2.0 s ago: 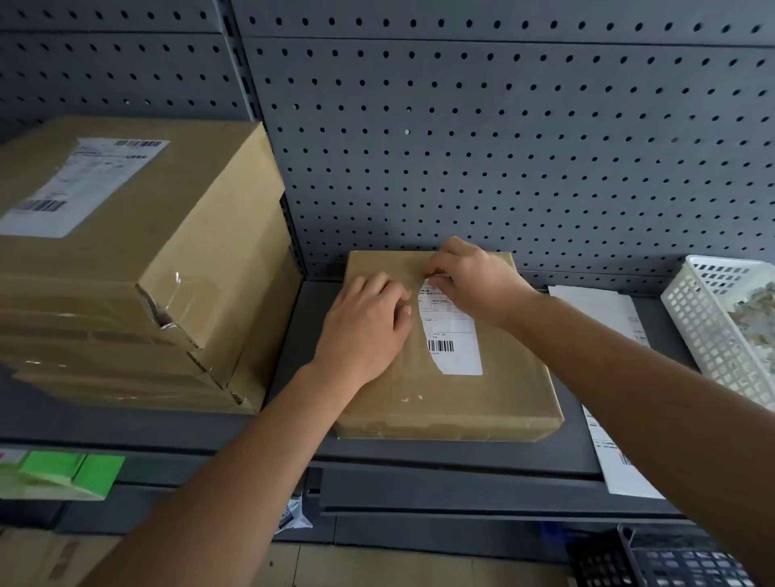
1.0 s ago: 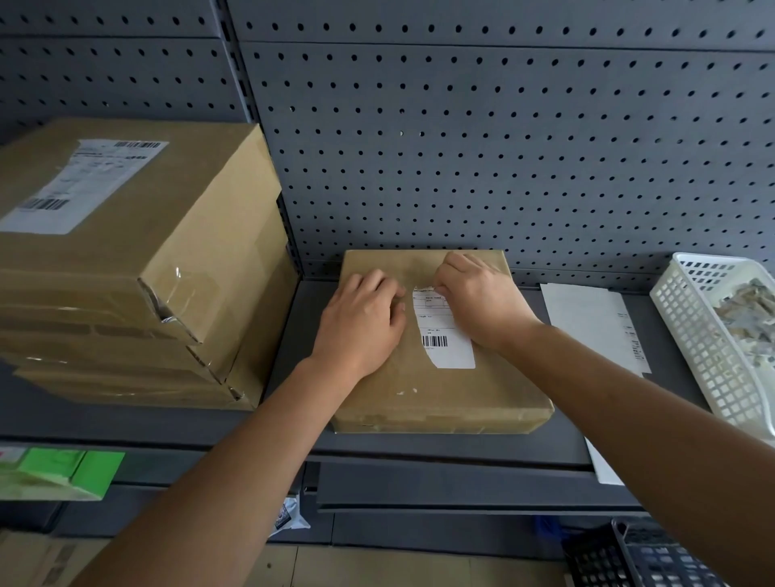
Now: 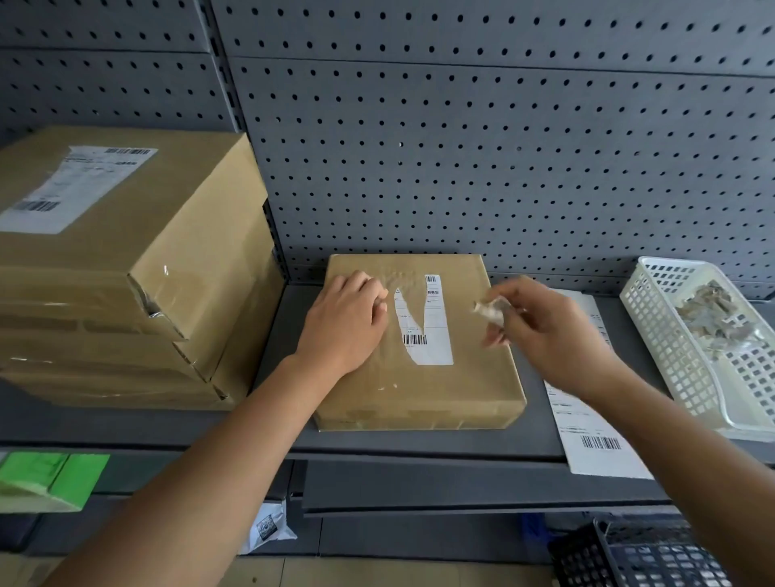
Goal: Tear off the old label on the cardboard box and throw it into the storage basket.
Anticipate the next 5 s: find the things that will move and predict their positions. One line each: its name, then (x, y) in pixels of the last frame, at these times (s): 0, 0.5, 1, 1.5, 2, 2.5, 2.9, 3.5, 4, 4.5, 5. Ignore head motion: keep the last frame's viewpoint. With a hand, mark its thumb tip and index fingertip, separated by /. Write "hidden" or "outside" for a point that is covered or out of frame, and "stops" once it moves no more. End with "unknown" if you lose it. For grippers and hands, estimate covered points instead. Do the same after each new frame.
old white shipping label: (427, 329) (427, 329) (428, 331) (429, 331) (428, 331) (429, 334) (428, 335) (428, 334) (424, 337) (426, 337) (413, 337)
crumpled label scrap: (489, 312) hidden hidden hidden hidden hidden hidden hidden hidden (436, 300) (456, 367)
right hand: (499, 311)/(483, 307) (450, 267)/(438, 273) (447, 268)/(428, 278) (449, 268)/(433, 276) (446, 265)/(426, 272) (435, 270)/(427, 274) (450, 272)/(433, 272) (450, 277)/(440, 276) (468, 340)/(450, 338) (437, 304)/(441, 298) (465, 372)/(463, 374)

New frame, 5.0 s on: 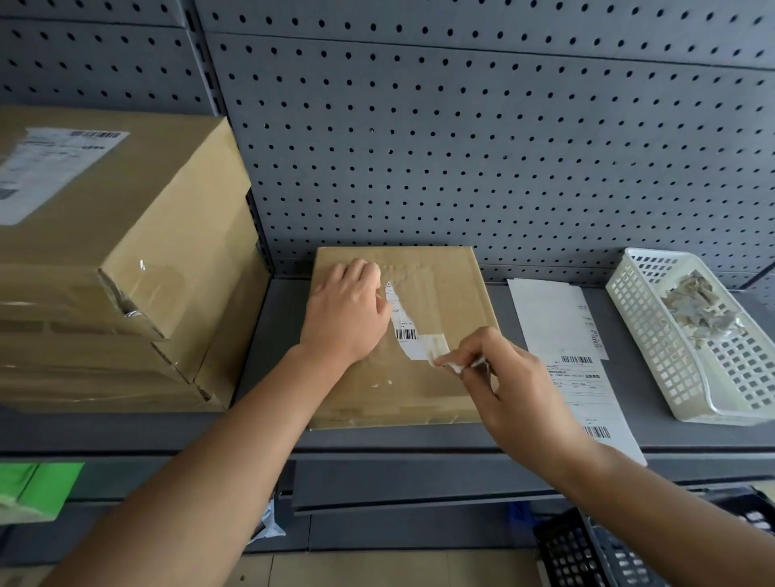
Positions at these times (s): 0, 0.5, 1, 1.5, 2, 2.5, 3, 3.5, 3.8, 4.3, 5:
old white shipping label: (408, 332) (411, 312) (411, 312) (411, 312) (411, 312) (411, 312) (411, 312) (411, 312) (411, 312) (404, 323) (404, 324)
crumpled label scrap: (453, 362) (559, 371) (490, 285) (617, 279) (723, 311) (694, 339) (696, 332) hidden hidden hidden hidden
left hand: (370, 295)/(369, 291) (374, 293)/(371, 289) (376, 292)/(374, 292) (374, 295)/(371, 289) (487, 313)/(493, 304) (501, 328)/(500, 315) (497, 324)/(503, 312) (375, 278)/(378, 266) (360, 288)/(363, 276) (355, 292)/(357, 283) (355, 291)/(355, 287)
right hand: (461, 367)/(460, 369) (563, 320)/(566, 321) (470, 292)/(467, 286) (638, 261)/(626, 270) (731, 305)/(727, 303) (710, 342)/(702, 345) (737, 330)/(695, 325) (571, 262)/(558, 265) (420, 278)/(406, 286) (402, 270)/(391, 279) (406, 274)/(393, 283)

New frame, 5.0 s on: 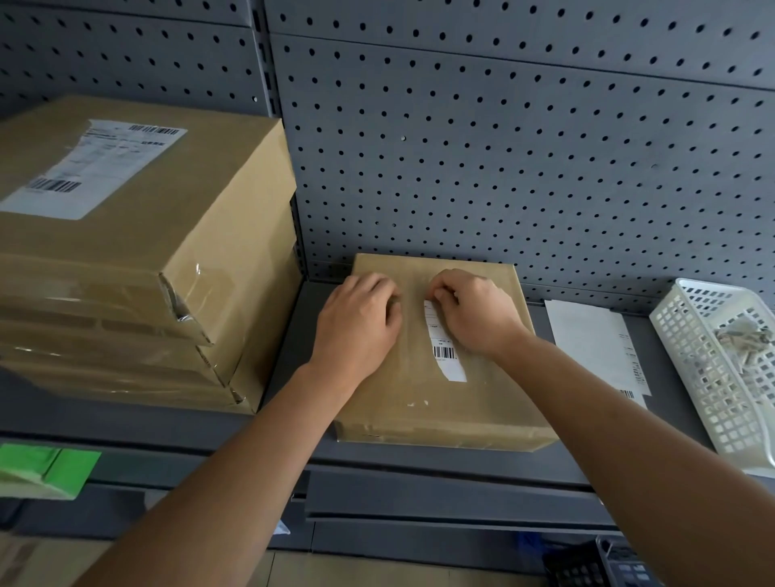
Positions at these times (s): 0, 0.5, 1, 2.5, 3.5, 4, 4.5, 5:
right hand: (445, 289)/(431, 298) (441, 311)/(437, 303) (452, 382)/(462, 376) (457, 371)/(466, 368) (458, 368)/(460, 364) (464, 371)/(455, 372) (452, 353)/(452, 356) (455, 348)/(457, 352)

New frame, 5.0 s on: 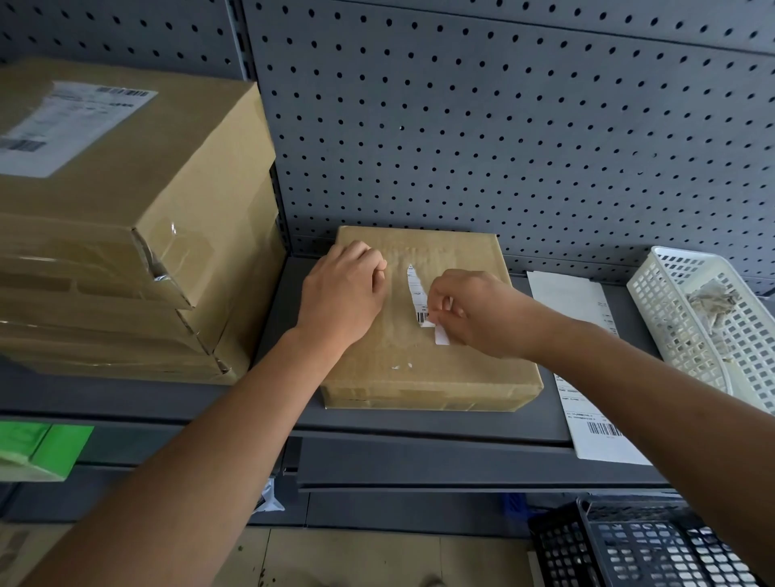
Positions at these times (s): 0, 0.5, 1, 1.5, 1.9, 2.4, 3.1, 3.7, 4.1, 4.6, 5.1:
old white shipping label: (420, 301) (426, 290) (434, 313) (434, 313) (432, 309) (433, 312) (435, 313) (436, 317) (431, 310) stops
left hand: (373, 270)/(375, 270) (375, 271)/(375, 271) (373, 272)/(374, 273) (376, 269)/(375, 270) (376, 275)/(395, 272) (398, 277)/(398, 278) (432, 303)/(411, 291) stops
right hand: (437, 313)/(439, 317) (439, 228)/(439, 236) (472, 168)/(466, 164) (454, 338)/(446, 326) (439, 340)/(443, 335) (441, 339)/(450, 334) (439, 339)/(450, 332) (445, 328)/(454, 326) (444, 331)/(447, 332) (440, 328)/(444, 336) (442, 327)/(449, 325)

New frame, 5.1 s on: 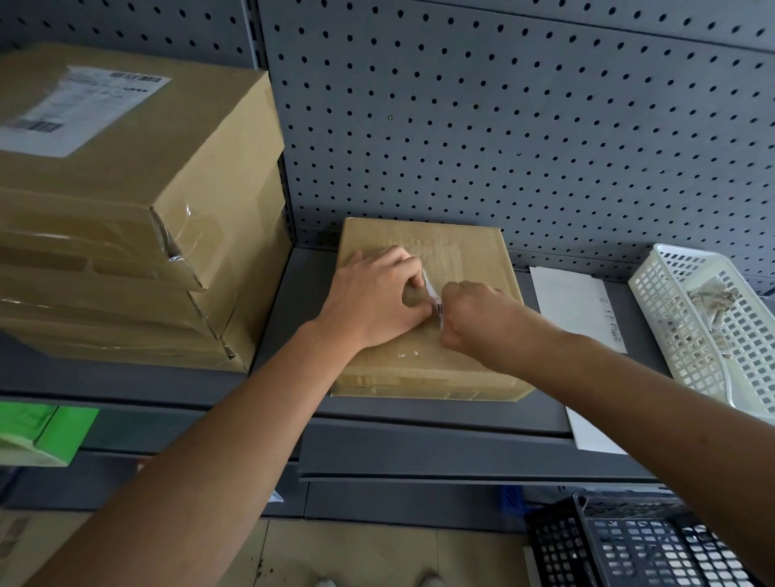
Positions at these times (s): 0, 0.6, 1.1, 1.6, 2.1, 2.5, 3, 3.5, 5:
right hand: (447, 318)/(453, 316) (458, 320)/(443, 318) (473, 289)/(453, 295) (447, 322)/(447, 329) (446, 319)/(456, 326) (441, 326)/(452, 326) (442, 324)/(453, 326) (443, 322)/(455, 324) (446, 317)/(450, 321)

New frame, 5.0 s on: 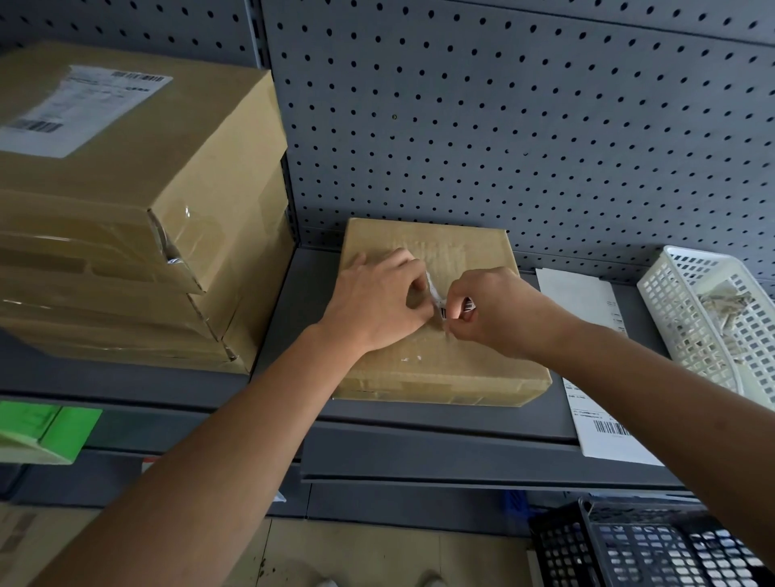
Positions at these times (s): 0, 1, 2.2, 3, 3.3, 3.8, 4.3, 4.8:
old white shipping label: (437, 300) (437, 300) (430, 286) (434, 296) stops
right hand: (450, 320)/(454, 324) (446, 319)/(453, 326) (445, 323)/(441, 326) (449, 316)/(446, 320) (456, 314)/(460, 313) (447, 322)/(447, 315) (466, 275)/(451, 276) (444, 304)/(443, 296)

